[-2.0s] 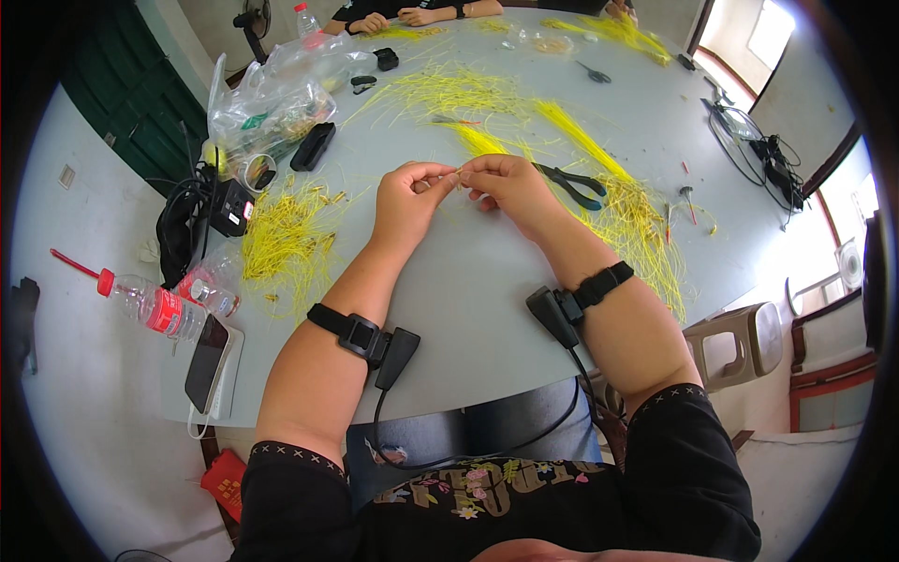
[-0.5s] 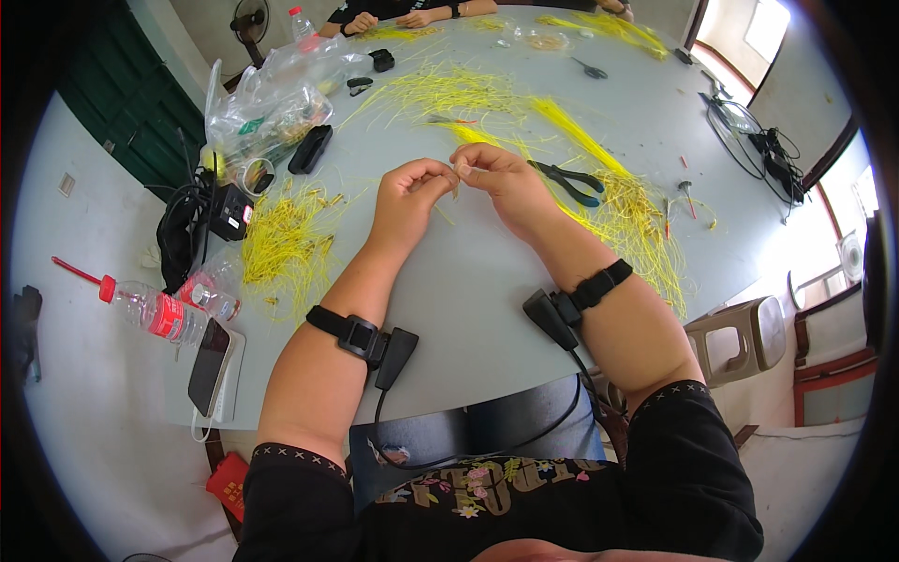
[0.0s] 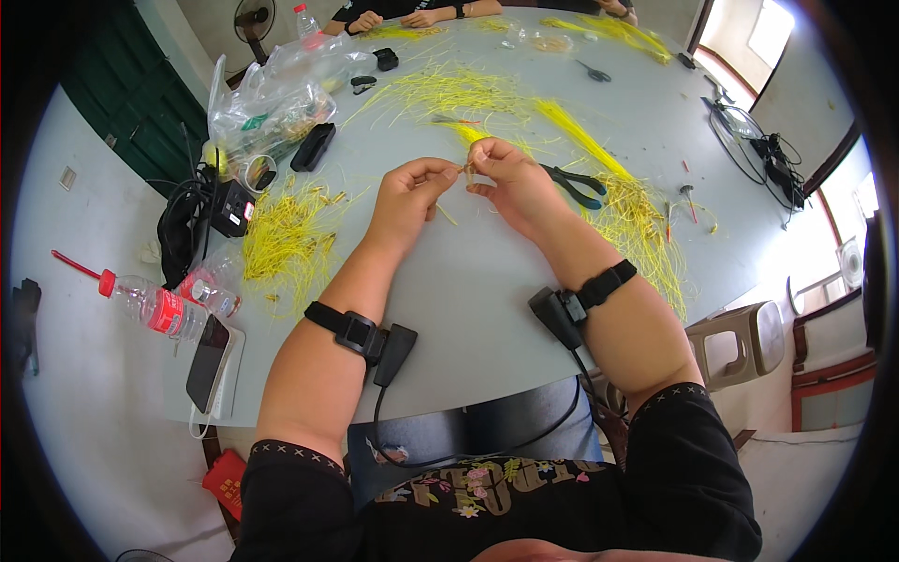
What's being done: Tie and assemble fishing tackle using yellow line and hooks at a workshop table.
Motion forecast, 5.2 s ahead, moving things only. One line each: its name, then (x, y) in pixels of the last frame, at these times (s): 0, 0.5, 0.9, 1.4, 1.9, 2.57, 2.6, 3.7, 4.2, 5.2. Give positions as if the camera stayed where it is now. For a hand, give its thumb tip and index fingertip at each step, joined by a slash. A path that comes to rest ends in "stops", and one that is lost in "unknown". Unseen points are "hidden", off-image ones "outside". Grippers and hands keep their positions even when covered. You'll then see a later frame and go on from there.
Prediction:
yellow fishing line with small gold hook: (468, 173) (465, 178) (464, 180) (465, 185) (461, 179) (462, 179) (461, 179) (445, 195) (448, 197) (464, 182)
right hand: (474, 156)/(470, 160) (469, 157)/(465, 161) (465, 162)/(462, 166) (464, 167)/(458, 171) (468, 166)/(460, 168) (467, 172)/(465, 171) (467, 172)/(464, 171) (466, 163)/(444, 165) (579, 449)/(402, 457) (734, 399)/(741, 363)

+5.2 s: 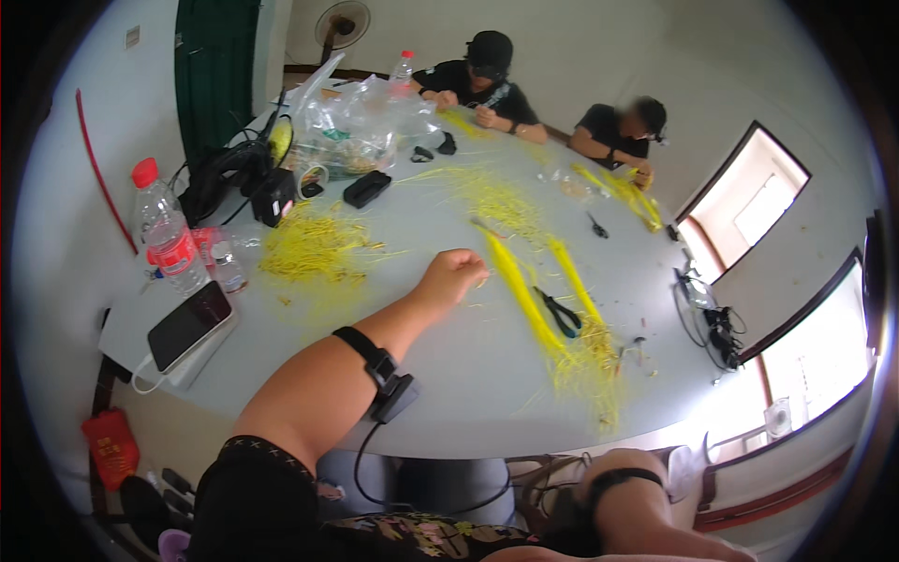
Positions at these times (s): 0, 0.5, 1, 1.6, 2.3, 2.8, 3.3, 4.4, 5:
yellow fishing line with small gold hook: (480, 285) (479, 287) (483, 286) (497, 272) (489, 280) stops
left hand: (479, 271)/(476, 278) (479, 279)/(478, 284) (465, 274)/(460, 280) (441, 231)/(453, 227) (473, 276)/(471, 255) (473, 273)/(469, 258) (472, 276)/(470, 263) stops
right hand: (661, 463)/(666, 439) (493, 282)/(490, 273) (496, 277)/(490, 280) (512, 271)/(506, 275) (501, 277)/(494, 279) stops

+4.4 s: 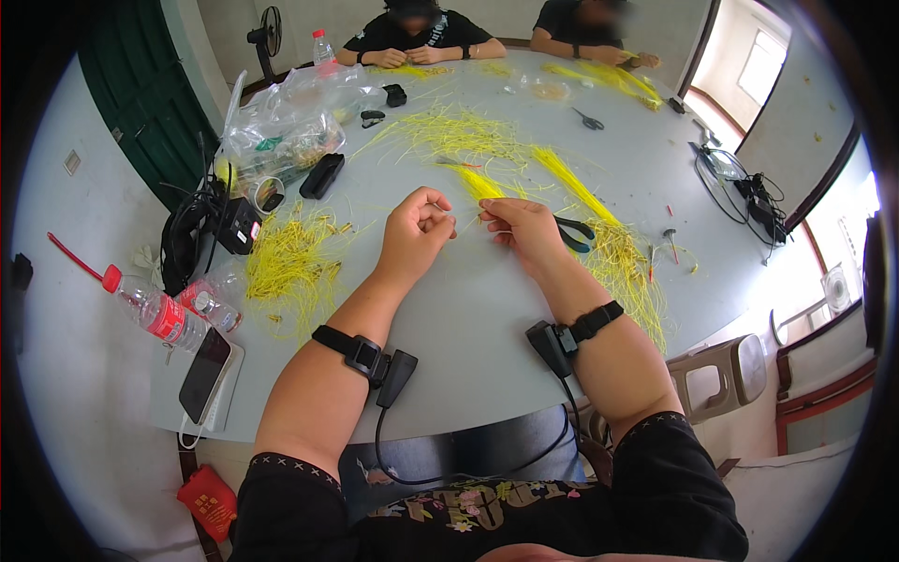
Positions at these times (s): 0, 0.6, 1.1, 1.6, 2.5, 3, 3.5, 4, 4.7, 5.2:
yellow fishing line with small gold hook: (473, 215) (472, 215) (473, 217) (466, 224) (461, 236) (463, 232) (438, 224) (432, 220) (445, 219) (454, 225)
left hand: (452, 220)/(447, 211) (451, 217)/(446, 210) (453, 219)/(449, 212) (457, 227)/(460, 211) (460, 220)/(462, 220) (458, 216)/(462, 220) (438, 206)/(444, 209) (426, 199)/(430, 203) (433, 197)/(434, 198) (447, 208)/(449, 201)
right hand: (489, 203)/(486, 211) (489, 203)/(486, 211) (486, 205)/(484, 214) (475, 214)/(484, 231) (479, 207)/(468, 209) (474, 214)/(464, 216) (478, 209)/(473, 211) (512, 185)/(506, 184) (476, 214)/(473, 217) (467, 226)/(462, 232)

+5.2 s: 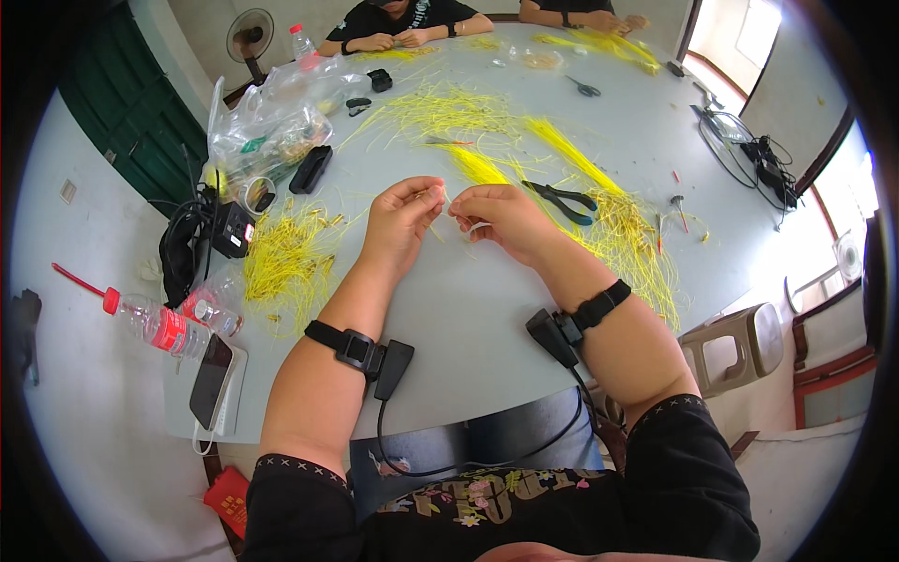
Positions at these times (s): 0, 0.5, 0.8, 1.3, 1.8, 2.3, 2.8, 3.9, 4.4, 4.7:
yellow fishing line with small gold hook: (445, 207) (450, 203) (447, 196) (456, 201) (448, 200) (436, 211) (431, 206) (430, 193) stops
left hand: (436, 190)/(438, 182) (441, 195)/(440, 184) (446, 199)/(443, 187) (451, 205)/(454, 195) (446, 199)/(445, 191) (420, 181)/(423, 175) (411, 177)/(415, 174) unknown
right hand: (459, 207)/(454, 213) (460, 201)/(457, 209) (462, 198)/(458, 203) (466, 198)/(458, 199) (463, 196)/(458, 197) (481, 206)/(473, 196) (462, 261)/(453, 252) (459, 212)/(471, 230) stops

